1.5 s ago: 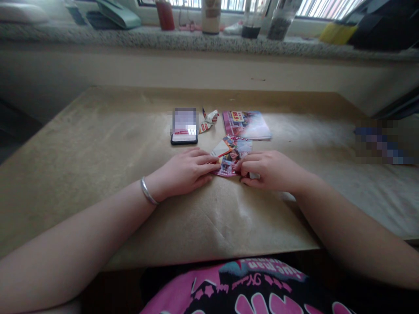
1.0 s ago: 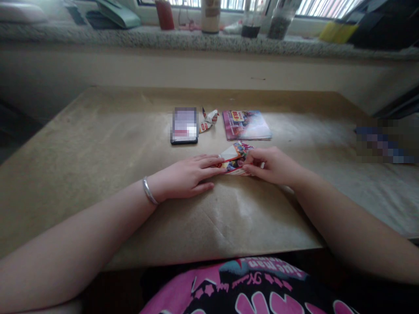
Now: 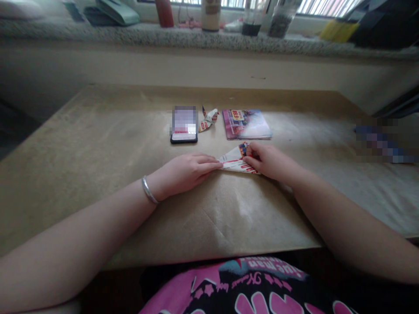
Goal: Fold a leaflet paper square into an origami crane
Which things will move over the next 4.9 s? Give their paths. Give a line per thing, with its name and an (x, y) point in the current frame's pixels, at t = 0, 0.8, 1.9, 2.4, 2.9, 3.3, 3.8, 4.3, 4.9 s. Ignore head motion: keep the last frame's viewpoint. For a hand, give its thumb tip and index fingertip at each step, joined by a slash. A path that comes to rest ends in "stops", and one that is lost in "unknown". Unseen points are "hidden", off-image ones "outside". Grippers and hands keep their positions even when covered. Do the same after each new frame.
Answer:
colorful leaflet paper square: (239, 160) (231, 162) stops
left hand: (212, 172)/(223, 167) (213, 176)/(227, 168) (212, 172)/(221, 169) (216, 175)/(225, 168) (218, 176)/(223, 169) (218, 176)/(223, 169) (218, 175)/(221, 170) (215, 174)/(218, 171) (211, 172)/(213, 170)
right hand: (245, 159)/(251, 161) (230, 164)/(237, 167) (237, 162)/(241, 163) (232, 162)/(237, 164) stops

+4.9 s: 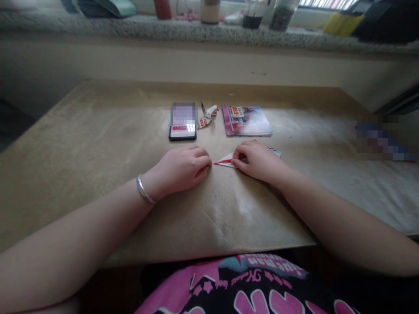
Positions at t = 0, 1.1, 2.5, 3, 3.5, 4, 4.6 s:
colorful leaflet paper square: (230, 160) (230, 160) (246, 156) (234, 154) (235, 152) (236, 152) (232, 150)
left hand: (209, 169)/(211, 167) (217, 175)/(221, 167) (214, 176)/(219, 172) (212, 177)/(213, 178) (213, 178)/(224, 172) (218, 180)/(228, 168) (219, 181)/(228, 168)
right hand: (233, 160)/(237, 163) (234, 160)/(236, 163) (259, 153)/(258, 151) (244, 148)/(241, 147) (243, 154)/(249, 157) (243, 153)/(248, 156) (235, 164)/(232, 168)

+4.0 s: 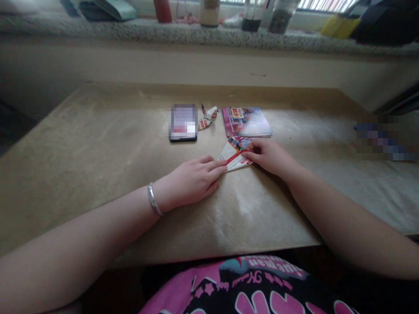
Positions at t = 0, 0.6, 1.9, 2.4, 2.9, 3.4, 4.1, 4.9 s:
colorful leaflet paper square: (236, 154) (233, 152) (230, 154) (233, 155) (235, 156) (237, 157) (237, 157) (226, 157)
left hand: (219, 182)/(229, 169) (220, 183)/(229, 170) (209, 180)/(214, 182) (208, 180)/(214, 182) (208, 180)/(212, 183) (206, 182)/(212, 184) (204, 178)/(209, 181) (219, 171)/(214, 172)
right hand: (244, 155)/(248, 158) (236, 166)/(232, 169) (232, 175)/(222, 177) (243, 169)/(237, 174) (251, 165)/(245, 170) (267, 162)/(256, 167) (270, 154)/(264, 161) (229, 167)/(231, 167)

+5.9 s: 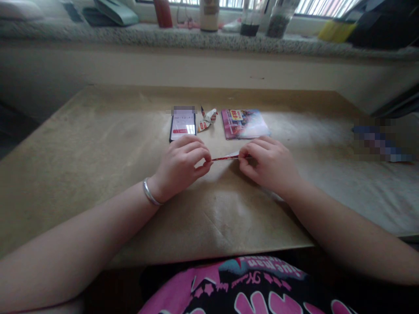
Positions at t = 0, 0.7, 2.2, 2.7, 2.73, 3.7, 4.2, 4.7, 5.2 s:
colorful leaflet paper square: (228, 156) (226, 160) (231, 153) (228, 153) (228, 153) (224, 165) (224, 165) stops
left hand: (211, 160)/(208, 163) (217, 166)/(211, 168) (206, 161)/(201, 166) (203, 162)/(197, 168) (202, 163)/(196, 168) (212, 177)/(217, 175) (212, 179)/(218, 158) (211, 178)/(217, 152) (216, 174)/(218, 146)
right hand: (242, 157)/(242, 161) (235, 163)/(235, 165) (250, 158)/(248, 160) (257, 157)/(254, 158) (257, 157)/(254, 158) (238, 165)/(230, 157) (237, 166)/(228, 150) (242, 163)/(242, 173) (233, 180)/(222, 157)

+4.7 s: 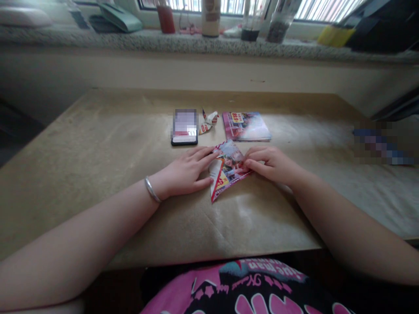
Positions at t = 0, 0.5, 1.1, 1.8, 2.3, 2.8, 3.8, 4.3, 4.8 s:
left hand: (213, 179)/(219, 154) (218, 176)/(219, 148) (208, 162)/(215, 154) (215, 190)/(216, 157) (200, 171)/(198, 169) (213, 180)/(219, 169) (219, 188)/(232, 185) stops
right hand: (244, 165)/(243, 175) (234, 182)/(224, 159) (237, 182)/(226, 157) (244, 181)/(234, 155) (254, 176)/(245, 166) (248, 172)/(242, 177) (243, 173)/(240, 175) (245, 172)/(244, 174) (242, 173)/(243, 175)

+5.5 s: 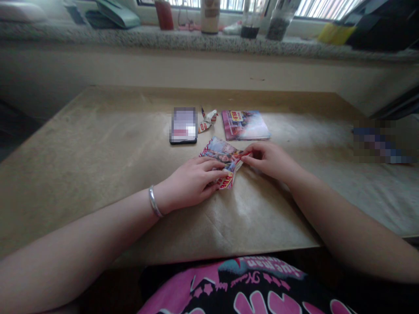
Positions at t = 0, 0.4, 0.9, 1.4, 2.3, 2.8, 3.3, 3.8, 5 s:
left hand: (220, 184)/(229, 176) (222, 184)/(227, 175) (221, 185)/(227, 175) (223, 188)/(229, 174) (223, 188)/(230, 170) (222, 187)/(228, 174) (220, 183)/(225, 147) (226, 186)/(227, 140) (221, 184)/(227, 165)
right hand: (241, 158)/(243, 159) (242, 154)/(245, 154) (243, 148)/(252, 151) (239, 152)/(250, 154) (236, 154)/(244, 155) (238, 153)/(245, 155) (234, 161)/(236, 154) (234, 161)/(233, 157) (236, 158)/(233, 157)

